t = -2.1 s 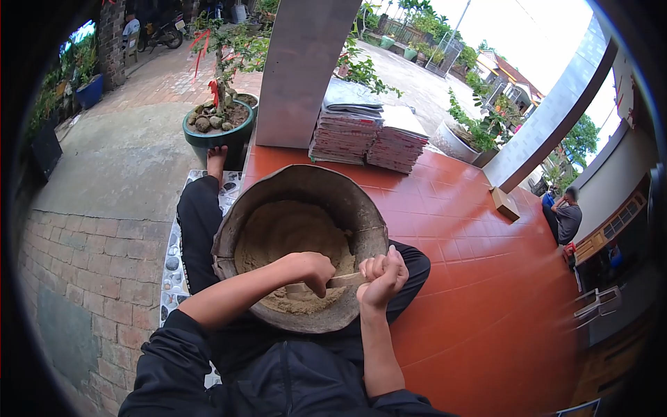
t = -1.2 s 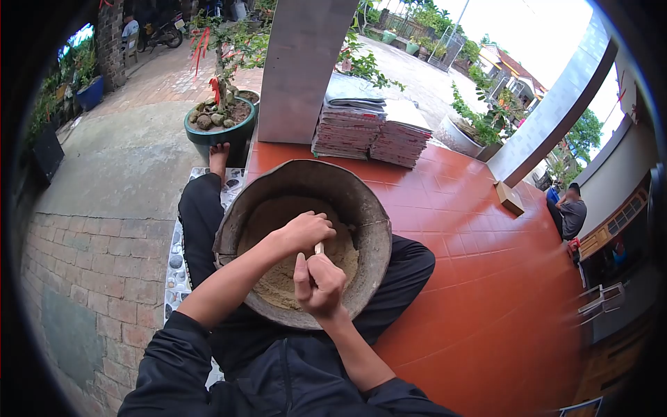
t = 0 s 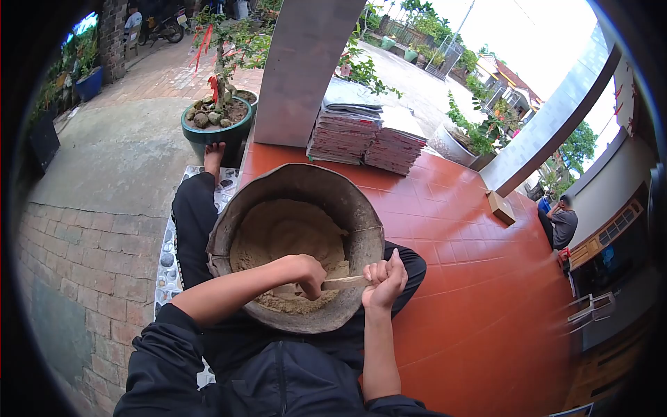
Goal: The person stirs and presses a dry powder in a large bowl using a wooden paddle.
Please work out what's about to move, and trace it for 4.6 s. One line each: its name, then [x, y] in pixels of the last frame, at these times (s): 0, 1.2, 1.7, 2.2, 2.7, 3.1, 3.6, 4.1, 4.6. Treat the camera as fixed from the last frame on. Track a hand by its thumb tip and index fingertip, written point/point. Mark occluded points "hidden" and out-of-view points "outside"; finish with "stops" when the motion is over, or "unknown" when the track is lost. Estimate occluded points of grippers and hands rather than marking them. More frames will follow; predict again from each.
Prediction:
wooden paddle: [336, 284] [334, 286] [325, 287] [319, 298] [319, 295] [306, 245] [302, 257] [303, 281] [310, 275]
left hand: [303, 294]/[302, 289] [326, 289]/[325, 282] [297, 293]/[297, 287] [289, 297]/[288, 288] [288, 291]/[287, 285] [281, 239]/[280, 233] [278, 266]/[275, 257] [293, 294]/[292, 288] [298, 294]/[297, 286]
right hand: [399, 250]/[392, 278] [328, 286]/[340, 309] [380, 265]/[374, 288] [381, 299]/[369, 309] [379, 296]/[369, 308] [348, 249]/[344, 271] [349, 219]/[346, 255] [324, 231]/[328, 266] [315, 257]/[316, 279]

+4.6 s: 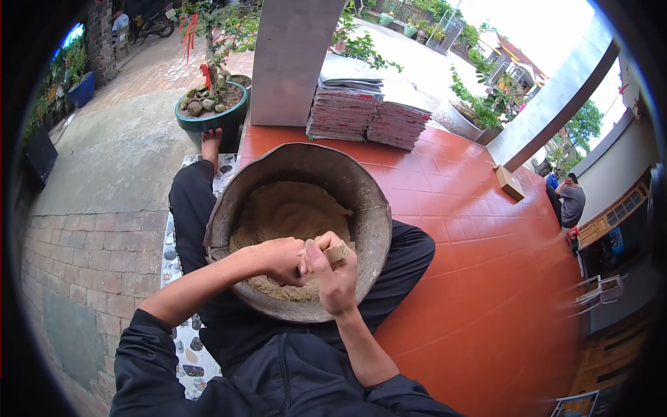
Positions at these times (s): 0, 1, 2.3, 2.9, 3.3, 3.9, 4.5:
wooden paddle: [311, 261] [298, 247] [301, 237] [314, 272] [306, 218] [317, 264] [316, 269]
left hand: [301, 280]/[300, 272] [283, 254]/[278, 247] [297, 242]/[290, 231] [307, 283]/[305, 274] [304, 213]/[304, 201] [307, 269]/[312, 264] [306, 279]/[310, 271]
right hand: [312, 242]/[315, 266] [336, 224]/[331, 255] [317, 231]/[312, 258] [328, 249]/[334, 274] [307, 232]/[306, 235] [329, 250]/[329, 269] [328, 254]/[330, 275]

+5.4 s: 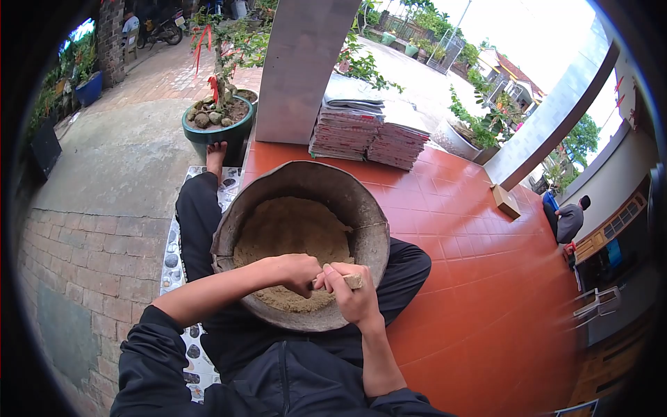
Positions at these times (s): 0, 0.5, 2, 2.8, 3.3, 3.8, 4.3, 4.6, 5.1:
wooden paddle: [316, 283] [315, 283] [315, 284] [316, 256] [337, 275] [334, 290] [321, 297] [320, 297] [326, 292]
left hand: [305, 292]/[310, 285] [306, 292]/[310, 285] [306, 293]/[310, 285] [315, 252]/[317, 238] [326, 289]/[326, 282] [317, 302]/[318, 288] [296, 300]/[304, 292] [293, 298]/[300, 290] [300, 294]/[305, 283]
right hand: [329, 268]/[331, 288] [330, 269]/[332, 289] [329, 270]/[324, 284] [308, 257]/[313, 259] [342, 255]/[342, 281] [369, 269]/[360, 294] [360, 284]/[345, 304] [362, 288]/[345, 303] [374, 281]/[356, 300]

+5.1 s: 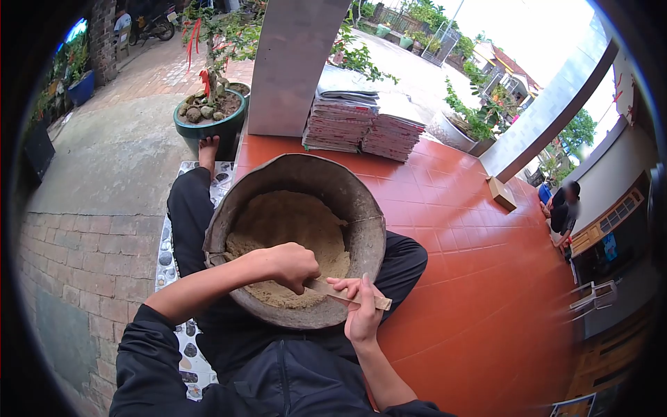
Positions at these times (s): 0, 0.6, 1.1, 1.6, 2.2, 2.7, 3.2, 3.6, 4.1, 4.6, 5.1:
wooden paddle: [321, 288] [336, 276] [346, 281] [323, 299] [301, 301] [287, 254] [278, 226] [287, 226] [300, 256] [312, 282] [332, 275]
left hand: [295, 291]/[300, 279] [336, 270]/[345, 257] [331, 295]/[328, 283] [305, 301]/[306, 292] [282, 297]/[284, 289] [273, 255]/[277, 240] [274, 222]/[276, 210] [277, 223]/[274, 217] [278, 265]/[279, 255] [300, 293]/[303, 282] [325, 274]/[325, 264]
right hand: [371, 277]/[352, 296] [331, 270]/[335, 272] [357, 269]/[355, 285] [350, 290]/[341, 302] [324, 309]/[320, 316] [296, 273]/[293, 277] [279, 254]/[282, 254] [292, 227]/[287, 233] [332, 232]/[328, 254] [322, 262]/[321, 280] [338, 273]/[339, 281]

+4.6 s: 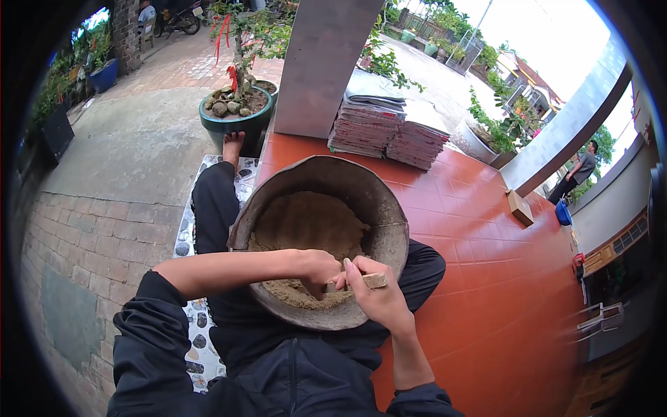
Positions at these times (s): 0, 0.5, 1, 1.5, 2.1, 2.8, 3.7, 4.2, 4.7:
wooden paddle: [333, 284] [355, 278] [351, 249] [366, 259] [368, 281] [369, 294] [365, 298] [366, 298] [352, 303]
left hand: [319, 294]/[323, 283] [346, 277]/[346, 267] [355, 242]/[354, 236] [359, 269]/[359, 262] [356, 291]/[359, 282] [347, 301]/[348, 290] [352, 307]/[350, 300] [348, 308]/[349, 297] [326, 306]/[321, 305]
right hand: [348, 265]/[345, 282] [364, 276]/[364, 285] [342, 238]/[349, 245] [367, 236]/[368, 253] [377, 262]/[371, 280] [406, 276]/[394, 300] [373, 287]/[366, 300] [394, 281]/[386, 303] [394, 291]/[382, 307]

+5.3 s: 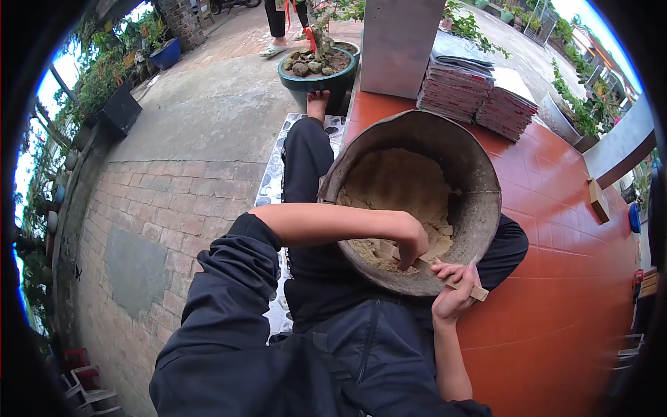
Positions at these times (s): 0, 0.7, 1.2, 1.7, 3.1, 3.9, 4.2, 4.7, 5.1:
wooden paddle: [424, 266] [463, 226] [453, 254] [473, 230] [464, 256] [462, 272] [462, 279] [446, 286] [461, 268]
left hand: [394, 265]/[394, 261] [448, 232]/[452, 217] [429, 255]/[429, 247] [461, 231]/[461, 222] [448, 264]/[447, 255] [449, 274]/[452, 264] [442, 283]/[451, 271] [426, 288]/[435, 279] [451, 262]/[457, 254]
right hand: [475, 266]/[457, 279] [503, 229]/[485, 250] [505, 242]/[486, 263] [499, 231]/[483, 248] [506, 230]/[497, 260] [484, 268]/[477, 291] [504, 269]/[492, 294] [491, 282]/[477, 304] [469, 264]/[464, 278]

